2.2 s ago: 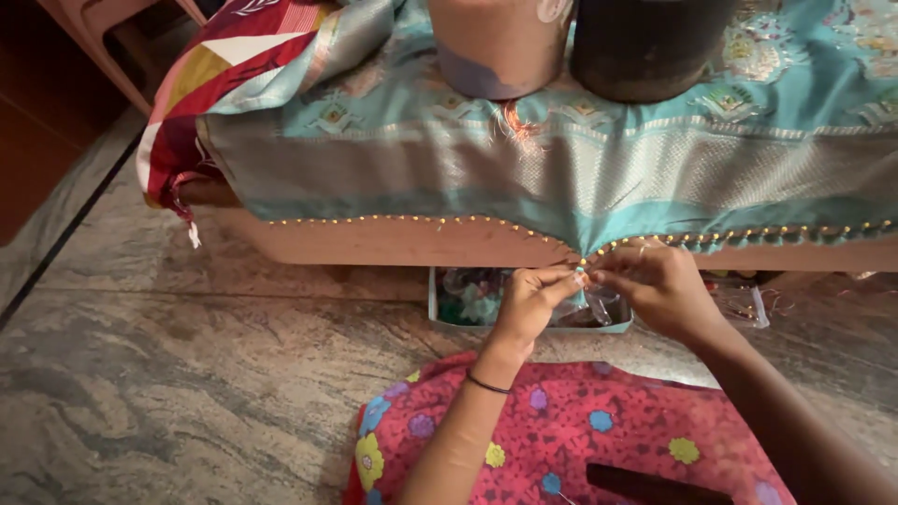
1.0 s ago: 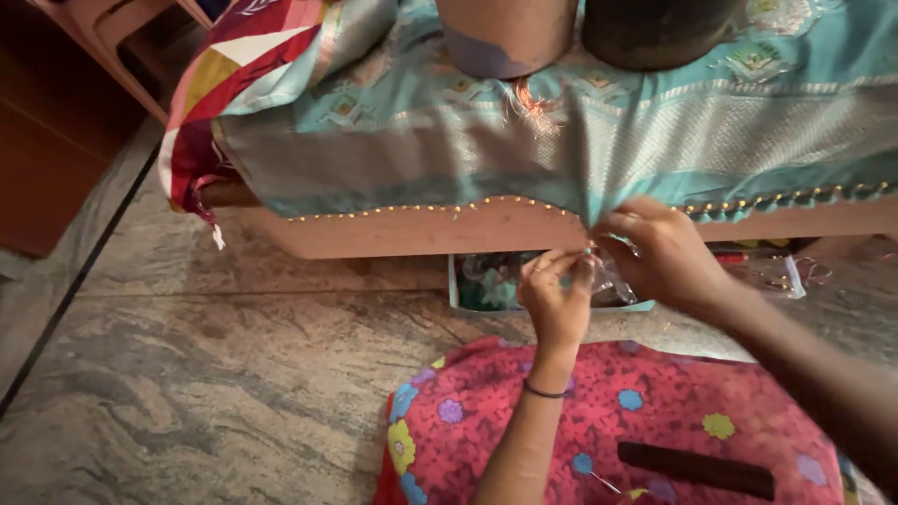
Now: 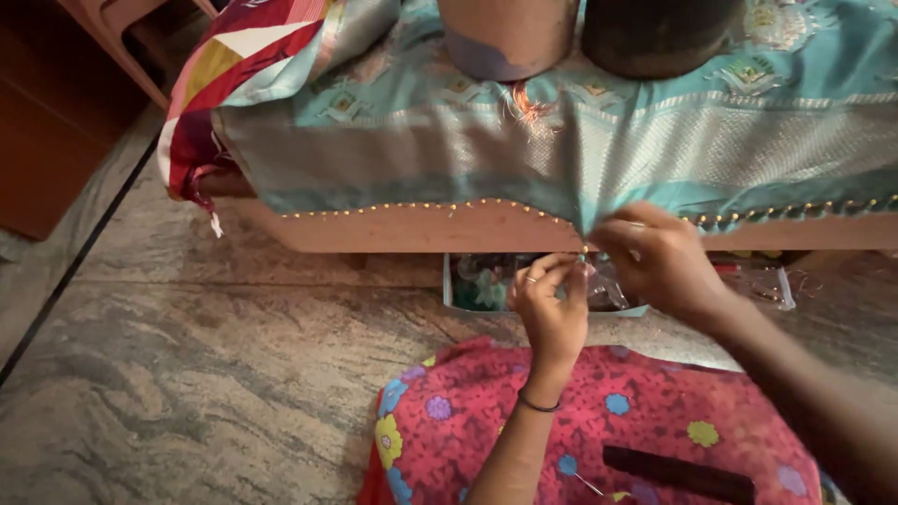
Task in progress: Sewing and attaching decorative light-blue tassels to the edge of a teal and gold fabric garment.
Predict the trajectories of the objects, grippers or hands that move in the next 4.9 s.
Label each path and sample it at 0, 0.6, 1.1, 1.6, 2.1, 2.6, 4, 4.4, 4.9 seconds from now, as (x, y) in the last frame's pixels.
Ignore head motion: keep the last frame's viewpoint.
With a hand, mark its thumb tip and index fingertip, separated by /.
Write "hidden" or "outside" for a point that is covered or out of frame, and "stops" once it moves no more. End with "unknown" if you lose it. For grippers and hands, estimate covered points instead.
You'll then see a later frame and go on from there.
teal and gold fabric garment: (568, 133) (572, 138) (568, 145) (567, 146) (565, 154) (571, 155) (561, 153) stops
light-blue tassel: (582, 261) (586, 267) (587, 271) (588, 275) (592, 277) (596, 282) (595, 272) stops
left hand: (584, 269)/(584, 264) (587, 273)/(595, 276) (587, 279)/(585, 274) (588, 282)/(595, 285) (591, 284)/(586, 283) (600, 288)/(592, 289) (589, 273)/(589, 268) (586, 276)/(579, 273) (583, 267)/(586, 269)
right hand: (596, 256)/(581, 248) (602, 275)/(599, 262) (576, 257)/(572, 253) (598, 293)/(594, 279) (623, 295)/(613, 279) (627, 272)/(615, 269) (603, 280)/(604, 278) (602, 278)/(599, 264) (599, 281)/(601, 271)

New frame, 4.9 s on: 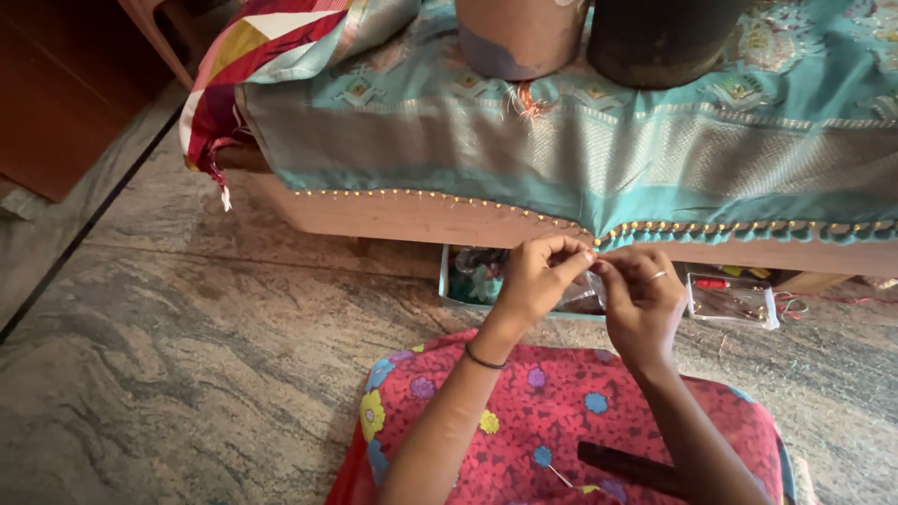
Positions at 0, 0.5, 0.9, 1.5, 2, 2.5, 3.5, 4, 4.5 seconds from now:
teal and gold fabric garment: (578, 137) (583, 135) (581, 132) (580, 139) (581, 142) (596, 140) (626, 135) (613, 142) (605, 142)
light-blue tassel: (595, 258) (599, 260) (615, 252) (606, 260) (600, 266) (617, 270) (615, 247) (600, 254) (596, 250)
left hand: (587, 254)/(590, 257) (587, 246)/(584, 247) (612, 255)/(609, 247) (595, 253)/(591, 246) (592, 247)/(590, 246) (597, 243)/(617, 260) (626, 257)/(596, 223) (594, 252)/(585, 252) (581, 227)/(580, 235)
right hand: (602, 267)/(605, 258) (619, 262)/(619, 263) (633, 250)/(631, 244) (615, 252)/(609, 245) (614, 260)/(616, 256) (642, 240)/(644, 236) (641, 375)/(647, 341) outside outside

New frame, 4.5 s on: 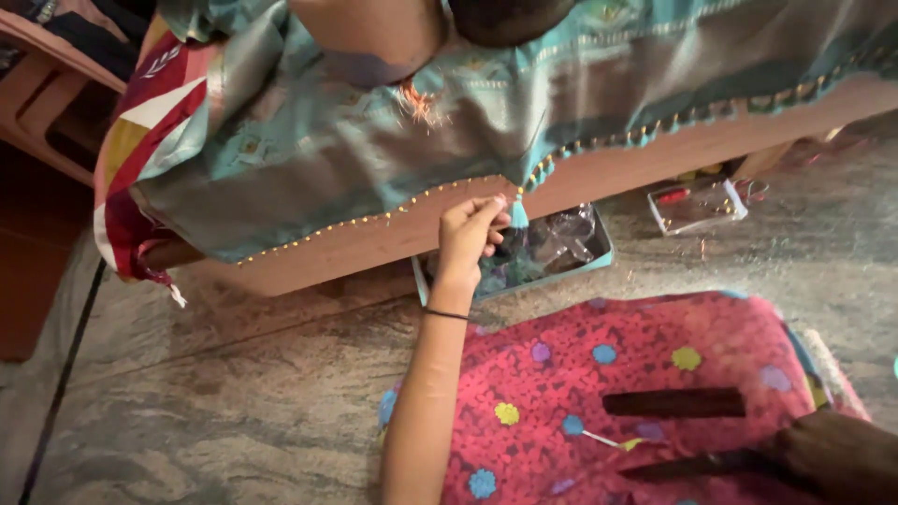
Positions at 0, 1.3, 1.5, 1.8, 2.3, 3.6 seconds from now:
teal and gold fabric garment: (484, 112) (498, 96) (498, 96) (498, 120) (529, 93) (543, 100)
black-handled scissors: (730, 464) (620, 295) (640, 304) (663, 304) (719, 242) (665, 243)
light-blue tassel: (518, 215) (539, 199) (539, 199) (543, 217) (563, 214) (569, 223)
left hand: (495, 198)/(498, 206) (500, 207)/(504, 209) (493, 212)/(484, 205) (533, 210)/(542, 206) (565, 222)/(579, 225) (570, 236)/(579, 243)
right hand: (782, 473)/(762, 458) (654, 326)/(670, 347) (681, 331)/(699, 361) (704, 354)/(708, 355) (755, 302)/(752, 254) (695, 298)/(719, 257)

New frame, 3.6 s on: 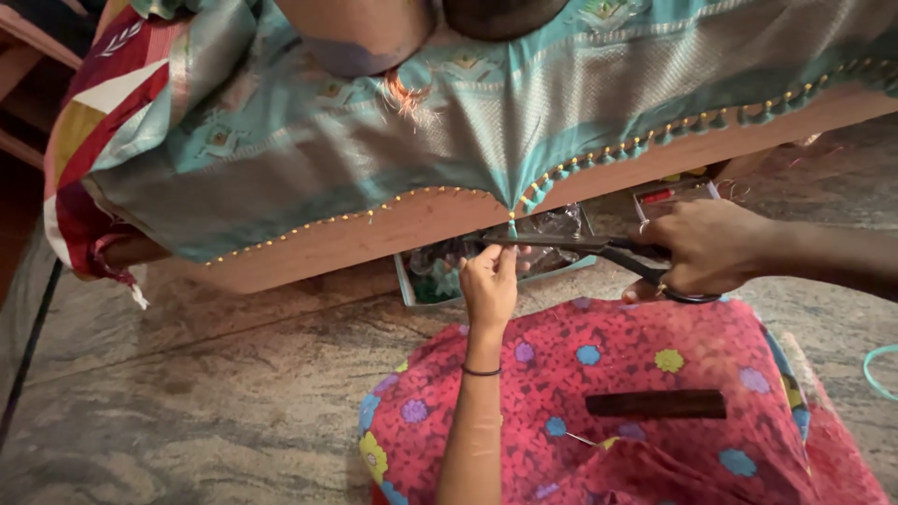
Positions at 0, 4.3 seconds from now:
teal and gold fabric garment: (470, 112) (439, 139)
light-blue tassel: (511, 231) (505, 205)
left hand: (513, 244)/(523, 250) (513, 198)/(516, 191)
right hand: (630, 300)/(651, 258) (852, 78)/(831, 60)

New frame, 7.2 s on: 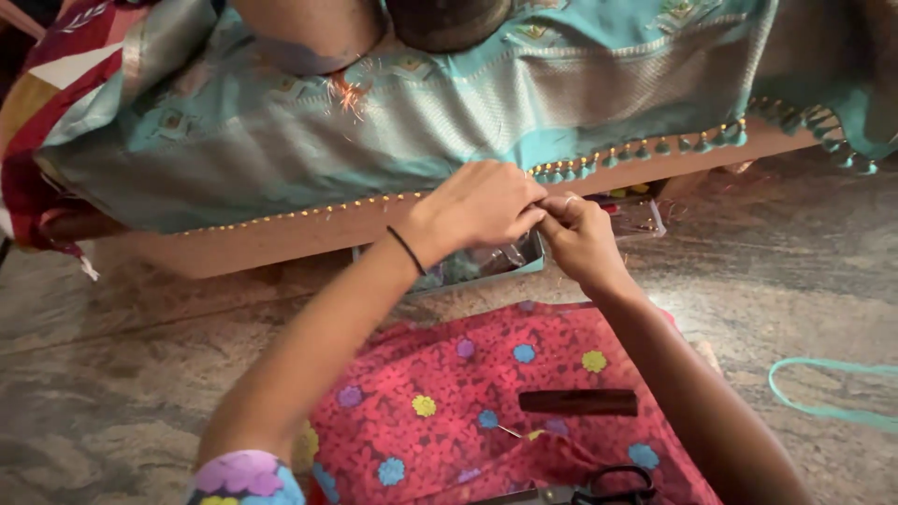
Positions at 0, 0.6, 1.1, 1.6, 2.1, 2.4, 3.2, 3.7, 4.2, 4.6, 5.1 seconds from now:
teal and gold fabric garment: (435, 119) (453, 109) (429, 114) (424, 136) (422, 135) (435, 132) (448, 128) (448, 126) (448, 126) (445, 125) (437, 127)
black-handled scissors: (568, 494) (568, 494) (568, 494) outside (648, 453) (681, 294) (692, 241) (693, 239) (698, 243) (694, 243) (688, 246)
light-blue tassel: hidden hidden hidden (485, 211) (467, 220) (465, 209) (471, 205) (472, 206) (474, 208) stops
left hand: (539, 211)/(528, 207) (535, 198)/(524, 196) (528, 233)/(530, 227) (478, 194)/(478, 190) (506, 213)/(507, 208) (503, 211)/(505, 211) (514, 213)/(515, 209) stops
right hand: (534, 214)/(527, 210) (551, 211)/(551, 203) (573, 295)/(571, 297) (627, 499)/(629, 495) (689, 479)/(683, 468) (707, 340)/(706, 327) (713, 285)/(714, 263) (709, 279)/(701, 256) (714, 278)/(723, 256) (713, 278)/(720, 259) (714, 281)/(725, 263)

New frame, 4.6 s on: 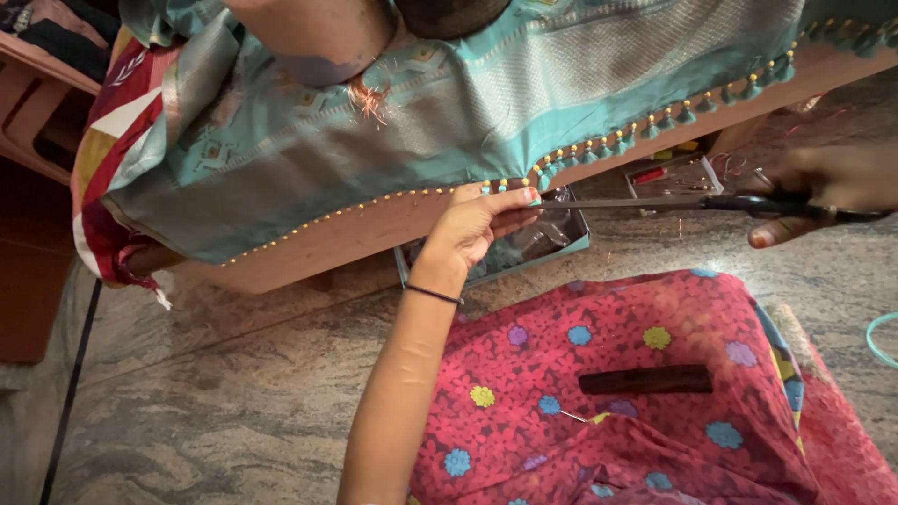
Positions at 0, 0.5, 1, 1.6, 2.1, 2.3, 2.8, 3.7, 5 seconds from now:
teal and gold fabric garment: (446, 109) (439, 113) (460, 125) (462, 120) (463, 122) (461, 119) (457, 121) (432, 124) (454, 123)
black-handled scissors: (702, 203) (692, 207) (723, 201) (739, 198) (736, 202) (729, 193) (754, 231) hidden hidden
light-blue tassel: (485, 189) (486, 196) (495, 202) (499, 202) (497, 202) (495, 202) (500, 214) (481, 204) (509, 183)
left hand: (528, 194)/(529, 190) (526, 196)/(528, 192) (536, 205)/(537, 199) (539, 201)/(542, 197) (536, 205)/(538, 199) (535, 204)/(539, 199) (537, 221)/(533, 209) (492, 202)/(494, 193) (466, 196)/(479, 181)
right hand: (761, 244)/(771, 223) (762, 247)/(776, 226) (754, 257)/(776, 237) (761, 258)/(804, 233) (774, 254)/(819, 230) (763, 249)/(802, 226) (776, 292)/(795, 265) (539, 243)/(533, 225) (824, 61)/(800, 56)

